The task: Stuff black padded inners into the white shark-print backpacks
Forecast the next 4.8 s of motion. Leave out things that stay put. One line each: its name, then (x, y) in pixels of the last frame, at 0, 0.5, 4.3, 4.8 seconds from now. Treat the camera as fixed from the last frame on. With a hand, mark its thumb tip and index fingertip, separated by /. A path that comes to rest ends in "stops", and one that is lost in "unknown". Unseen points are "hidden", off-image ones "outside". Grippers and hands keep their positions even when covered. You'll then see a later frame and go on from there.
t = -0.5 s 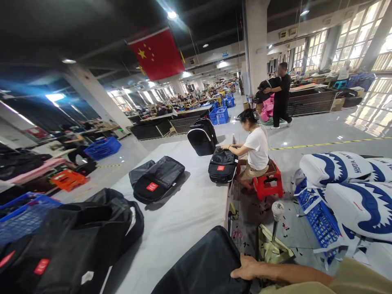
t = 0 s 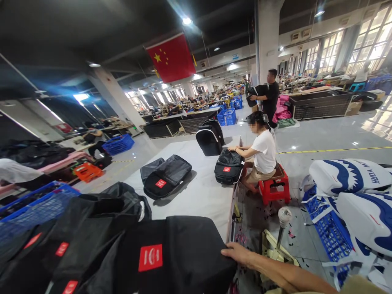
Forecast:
black padded backpack lining with red label and white trim: (171, 255) (177, 255) (208, 249) (199, 252)
right hand: (219, 252)/(222, 252) (178, 244)/(186, 220) (196, 220)/(200, 214) (201, 257)/(193, 235)

